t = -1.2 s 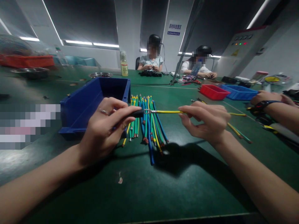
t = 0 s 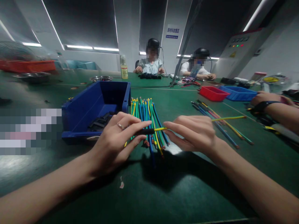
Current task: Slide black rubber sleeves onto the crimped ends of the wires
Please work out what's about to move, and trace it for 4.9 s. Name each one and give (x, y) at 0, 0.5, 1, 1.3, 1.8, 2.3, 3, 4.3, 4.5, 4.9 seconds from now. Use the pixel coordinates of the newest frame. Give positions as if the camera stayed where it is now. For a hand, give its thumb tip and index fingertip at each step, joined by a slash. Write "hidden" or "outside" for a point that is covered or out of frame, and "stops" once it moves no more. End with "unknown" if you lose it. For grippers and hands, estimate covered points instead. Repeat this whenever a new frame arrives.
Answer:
yellow-green wire with ring terminal: (189, 124) (190, 122) (193, 121) (199, 119) (190, 125) (187, 132) (186, 124) (199, 136) (201, 130) (210, 127)
black rubber sleeve: (144, 132) (149, 127) (149, 126) (150, 121) (150, 123) (151, 128) (141, 113) (174, 107) (175, 106) (184, 105)
left hand: (141, 137)/(149, 122) (132, 129)/(140, 126) (133, 125)/(131, 130) (133, 126)/(135, 123) (133, 125)/(135, 123) (136, 128)/(139, 126) (125, 111)/(123, 107) (115, 119)/(115, 122) (118, 117)/(115, 114) (117, 114)/(114, 111)
right hand: (166, 131)/(166, 128) (170, 127)/(170, 122) (171, 126)/(170, 122) (173, 122)/(172, 120) (166, 127)/(161, 119) (159, 133)/(155, 127) (174, 125)/(184, 129) (185, 121)/(190, 124) (191, 120)/(191, 121) (200, 118)/(201, 117)

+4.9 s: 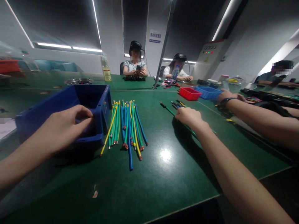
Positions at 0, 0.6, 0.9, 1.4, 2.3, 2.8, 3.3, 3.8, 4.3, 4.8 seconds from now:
yellow-green wire with ring terminal: (184, 124) (196, 125) (192, 128) stops
black rubber sleeve: (163, 105) (172, 105) (169, 104) stops
blue wire with ring terminal: (141, 124) (141, 124) (141, 124) (153, 122) (160, 125) (160, 127) (152, 112) (151, 117) (151, 121) (149, 124)
black rubber sleeve: (85, 119) (86, 100) (99, 110) (103, 114) (106, 118) (107, 119) (101, 114) (103, 117) (106, 121) (109, 124)
left hand: (92, 119)/(90, 116) (87, 105)/(86, 97) (100, 116)/(105, 107) (103, 120)/(107, 109) (104, 124)/(108, 112) (104, 125)/(109, 113) (102, 121)/(103, 108) (100, 123)/(105, 110) (103, 126)/(110, 115) (106, 129)/(113, 118)
right hand: (177, 117)/(178, 116) (184, 115)/(188, 113) (156, 116)/(153, 111) (146, 122)/(147, 120) (157, 119)/(157, 121) (155, 123)/(155, 124) (152, 113)/(141, 105) (153, 117)/(138, 111) (141, 123)/(137, 119) (136, 128)/(143, 129)

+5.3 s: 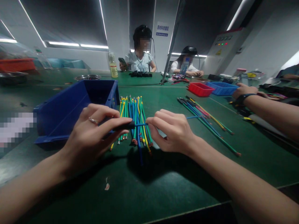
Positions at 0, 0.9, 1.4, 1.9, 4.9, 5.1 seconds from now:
blue wire with ring terminal: (160, 123) (156, 121) (156, 120) (173, 118) (198, 115) (194, 115)
black rubber sleeve: (125, 126) (125, 125) (129, 121) (150, 104) (178, 100) (177, 100)
left hand: (120, 130)/(129, 120) (124, 133)/(129, 118) (120, 128)/(122, 116) (101, 111)/(98, 108) unknown
right hand: (152, 126)/(149, 128) (150, 126)/(146, 123) (151, 124)/(148, 121) (161, 110)/(160, 110) (189, 110)/(193, 110) (167, 110)/(167, 111)

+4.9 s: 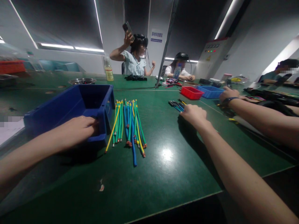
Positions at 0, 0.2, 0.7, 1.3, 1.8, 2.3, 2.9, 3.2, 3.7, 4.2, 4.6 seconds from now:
yellow-green wire with ring terminal: (142, 127) (142, 127) (142, 128) (158, 122) (159, 122) (155, 112) (158, 110) (152, 117) (150, 121) (151, 125) (151, 128)
black rubber sleeve: hidden hidden hidden (88, 115) (92, 110) (91, 110) (102, 114) (108, 116) (111, 121) (114, 126) (118, 131)
right hand: (181, 112)/(184, 113) (160, 113)/(160, 114) (141, 127)/(137, 125) (158, 122)/(155, 120) (154, 121)/(151, 116) (155, 114)/(149, 108) (153, 110)/(148, 110) (147, 118)/(146, 120) (145, 123)/(147, 127) (144, 127)/(145, 128) (141, 132)/(144, 132)

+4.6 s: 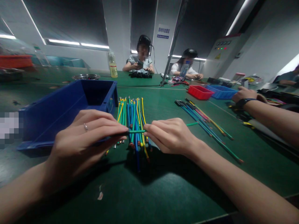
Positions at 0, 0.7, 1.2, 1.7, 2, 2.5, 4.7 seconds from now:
yellow-green wire with ring terminal: (156, 130) (156, 129) (157, 128) (156, 128) (155, 128) (155, 128) (177, 121)
black rubber sleeve: (120, 133) (125, 129) (125, 129) (127, 130) (127, 128) (126, 129) (163, 103)
left hand: (119, 138)/(126, 130) (117, 134)/(120, 124) (117, 135)/(121, 125) (118, 137)/(123, 127) (116, 136)/(121, 124) (118, 137)/(123, 127) (104, 125)/(106, 123)
right hand: (147, 135)/(149, 134) (147, 133)/(151, 134) (146, 134)/(151, 133) (147, 132)/(149, 133) (147, 133)/(148, 130) (147, 133)/(149, 134) (173, 118)/(169, 115)

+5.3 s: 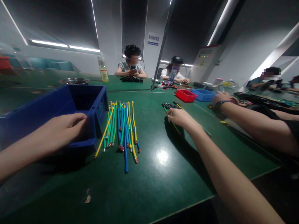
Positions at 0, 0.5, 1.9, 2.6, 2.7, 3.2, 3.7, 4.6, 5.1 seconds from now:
yellow-green wire with ring terminal: (172, 120) (179, 117) (176, 120) stops
yellow-green wire with ring terminal: (135, 123) (135, 123) (145, 119) (147, 118) (147, 118) (150, 121) (152, 116) (145, 118) (144, 126)
black rubber sleeve: hidden hidden hidden (77, 105) (82, 105) (90, 114) (93, 115) (96, 118) (105, 129)
right hand: (169, 116)/(168, 116) (173, 114)/(175, 116) (148, 124)/(144, 120) (147, 120)/(145, 119) (143, 120)/(144, 121) (145, 120)/(148, 121) (150, 116)/(149, 116) (147, 121)/(142, 120) (141, 128)/(136, 127)

